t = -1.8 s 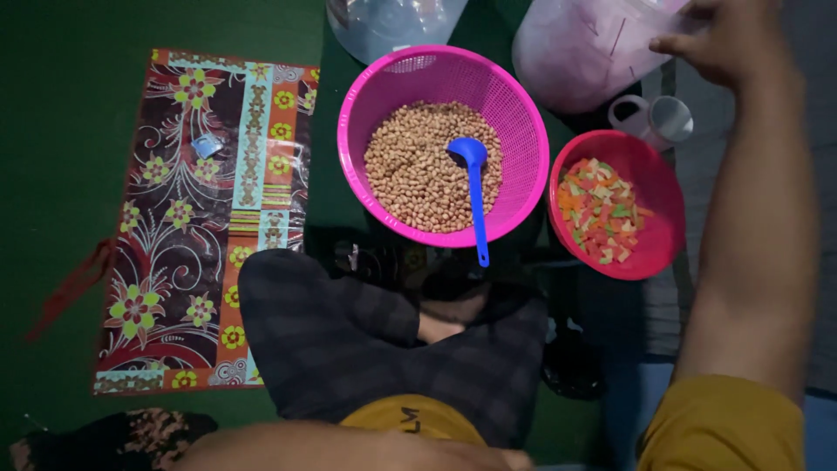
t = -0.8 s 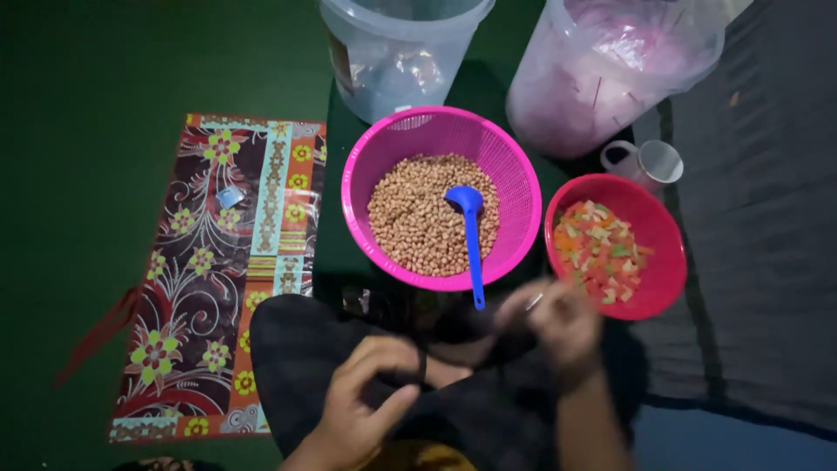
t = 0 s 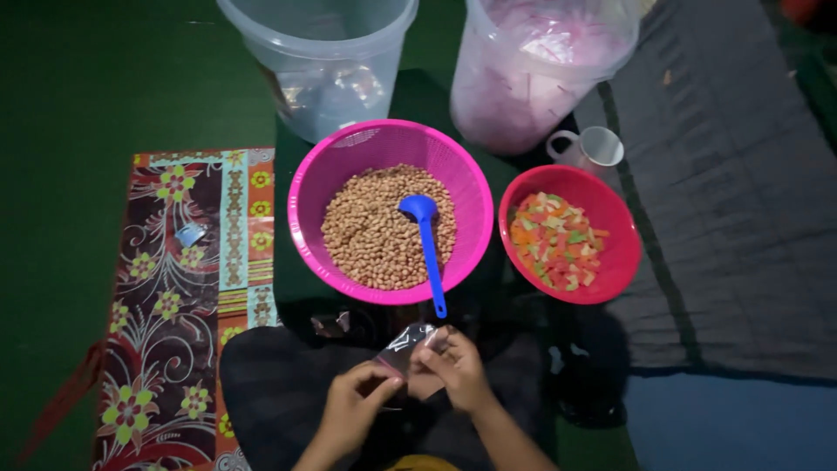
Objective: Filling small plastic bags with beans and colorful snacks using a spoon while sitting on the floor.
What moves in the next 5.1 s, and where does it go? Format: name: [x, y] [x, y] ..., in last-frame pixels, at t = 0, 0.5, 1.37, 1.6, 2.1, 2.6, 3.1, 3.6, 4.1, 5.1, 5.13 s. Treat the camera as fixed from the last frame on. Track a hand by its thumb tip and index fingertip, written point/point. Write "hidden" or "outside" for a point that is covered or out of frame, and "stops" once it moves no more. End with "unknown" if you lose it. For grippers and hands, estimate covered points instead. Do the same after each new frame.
blue plastic spoon: [428, 246] [428, 246] [428, 246] [428, 246] [428, 246] [428, 246] [428, 246] [428, 246] [432, 230] [455, 219] [455, 218]
small clear zip bag: [407, 352] [418, 352] [408, 352] [405, 360] [407, 339] [423, 326] [422, 342] [404, 333] [367, 286] [371, 230] [370, 229]
left hand: [399, 382]/[399, 380] [384, 356]/[387, 358] [395, 361]/[387, 373] [395, 367]/[388, 368] [387, 347]/[389, 345] [407, 331]/[402, 326] [397, 343]/[396, 335] [375, 341]/[369, 336] [334, 308]/[354, 285] [351, 232]/[353, 231] [353, 232]/[355, 231]
right hand: [422, 353]/[428, 351] [423, 358]/[450, 354] [405, 366]/[411, 375] [404, 378]/[415, 386] [421, 345]/[416, 338] [450, 319]/[446, 310] [444, 348]/[445, 343] [443, 323]/[469, 298] [430, 259]/[428, 240] [487, 227]/[474, 223] [488, 227]/[476, 222]

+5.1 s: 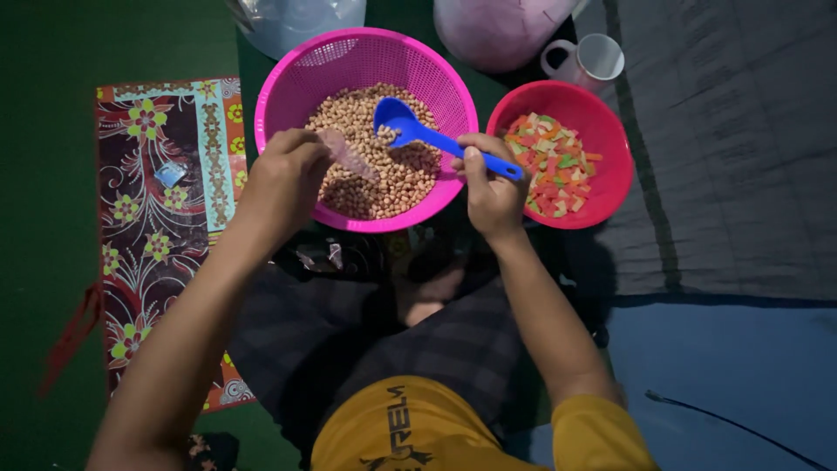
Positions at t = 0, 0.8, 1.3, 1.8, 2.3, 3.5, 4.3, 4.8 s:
blue plastic spoon: [438, 140] [393, 139] [419, 155] [407, 172] stops
small clear zip bag: [347, 154] [342, 143] [334, 154] [381, 201] [393, 213] [344, 72] hidden hidden
left hand: [328, 158]/[329, 157] [336, 160]/[334, 161] [334, 134]/[319, 139] [367, 207]/[383, 200] [382, 219]/[387, 204] [382, 338]/[383, 333] [404, 301]/[379, 299] [407, 288]/[408, 284]
right hand: [472, 147]/[458, 142] [422, 174]/[410, 161] [425, 187]/[411, 169] [397, 206]/[399, 157] [394, 218]/[396, 208] [356, 49]/[359, 53] [470, 219]/[477, 205] [454, 228]/[464, 202]

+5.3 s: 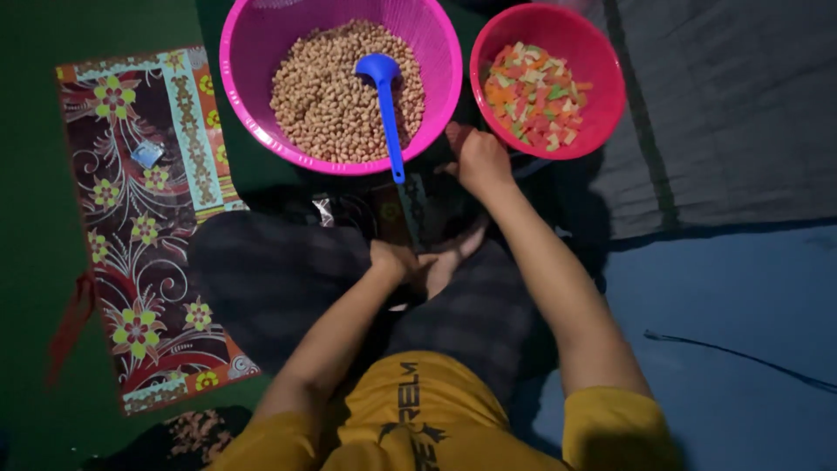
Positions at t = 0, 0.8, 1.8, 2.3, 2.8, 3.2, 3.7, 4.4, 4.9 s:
left hand: [426, 254]/[408, 258] [413, 266]/[403, 272] [401, 277]/[397, 248] [364, 221]/[372, 213] [389, 249]/[380, 235] [348, 313]/[344, 283] [309, 312]/[308, 281] [306, 307]/[306, 276] [398, 254]/[396, 237]
right hand: [435, 173]/[456, 141] [443, 170]/[454, 144] [444, 160]/[457, 137] [376, 252]/[386, 250] [393, 265]/[386, 263] [497, 152]/[492, 153] outside outside [459, 171]/[473, 155]

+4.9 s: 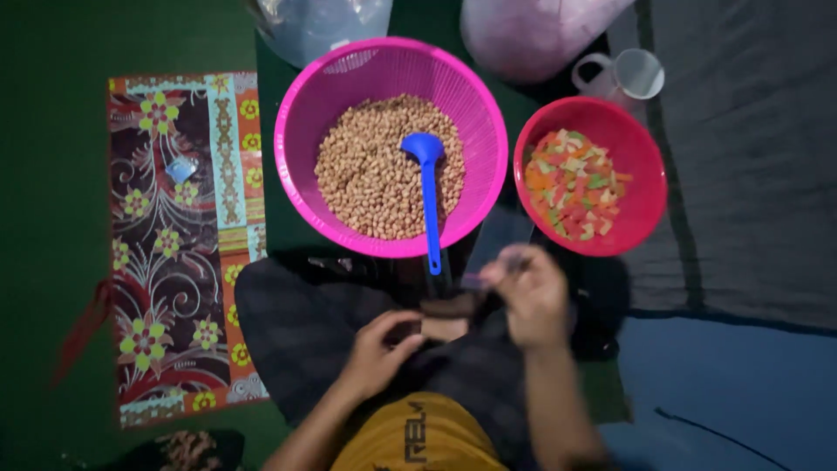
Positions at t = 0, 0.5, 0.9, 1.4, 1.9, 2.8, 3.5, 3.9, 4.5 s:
blue plastic spoon: [429, 194] [429, 194] [429, 194] [429, 194] [429, 194] [429, 194] [435, 181] [456, 183] [413, 189]
small clear zip bag: [487, 273] [458, 303] [445, 305] [426, 331] [422, 334] [425, 335] [340, 215] [340, 197] [359, 187]
left hand: [418, 338]/[417, 319] [436, 322]/[433, 316] [419, 320]/[418, 319] [424, 343]/[420, 341] [419, 336]/[413, 338] [409, 358]/[414, 346] [327, 246]/[336, 236] [328, 209]/[330, 207] [353, 191]/[349, 190]
right hand: [491, 272]/[507, 257] [447, 316]/[460, 316] [441, 321]/[479, 308] [425, 334]/[430, 328] [431, 337]/[435, 342] [438, 339]/[447, 341] [427, 224]/[418, 197] [485, 200]/[472, 191] [448, 237]/[440, 213]

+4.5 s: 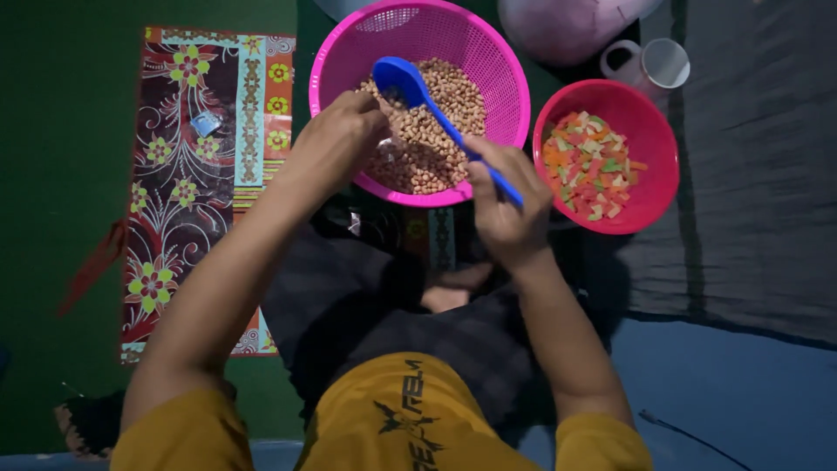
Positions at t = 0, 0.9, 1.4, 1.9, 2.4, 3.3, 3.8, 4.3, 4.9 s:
blue plastic spoon: [445, 124] [456, 149] [445, 156] stops
small clear zip bag: [388, 132] [384, 131] [440, 218] [433, 172] [440, 147] [456, 122] [444, 143] [458, 137] [462, 149]
left hand: [382, 135]/[379, 134] [390, 107]/[374, 110] [424, 221]/[435, 212] [417, 169]/[417, 163] [408, 158]/[407, 137] [392, 165]/[391, 149] [398, 167]/[397, 150] [414, 167]/[407, 135] [449, 139]/[445, 132]
right hand: [475, 162]/[470, 140] [476, 199]/[450, 164] [442, 218]/[441, 207] [447, 205]/[456, 183] [473, 149]/[471, 141] [487, 126]/[486, 120] [473, 143]/[472, 142] [496, 142]/[495, 137] [486, 164]/[486, 153]

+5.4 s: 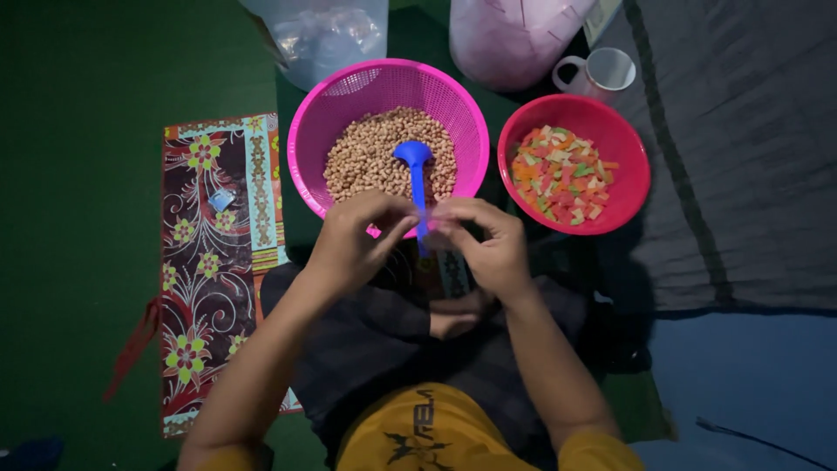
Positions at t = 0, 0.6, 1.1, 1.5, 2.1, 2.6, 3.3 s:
small clear zip bag: [426, 222] [414, 244] [400, 248] [396, 256] [394, 36] hidden hidden
left hand: [417, 223]/[417, 207] [409, 242]/[410, 234] [398, 246]/[399, 242] [387, 264]/[390, 262] [354, 325]/[340, 302] [348, 320]/[337, 301] [346, 317]/[337, 299]
right hand: [435, 223]/[436, 215] [414, 241]/[414, 236] [402, 244]/[401, 242] [397, 259]/[397, 263] [406, 9]/[408, 13] outside outside

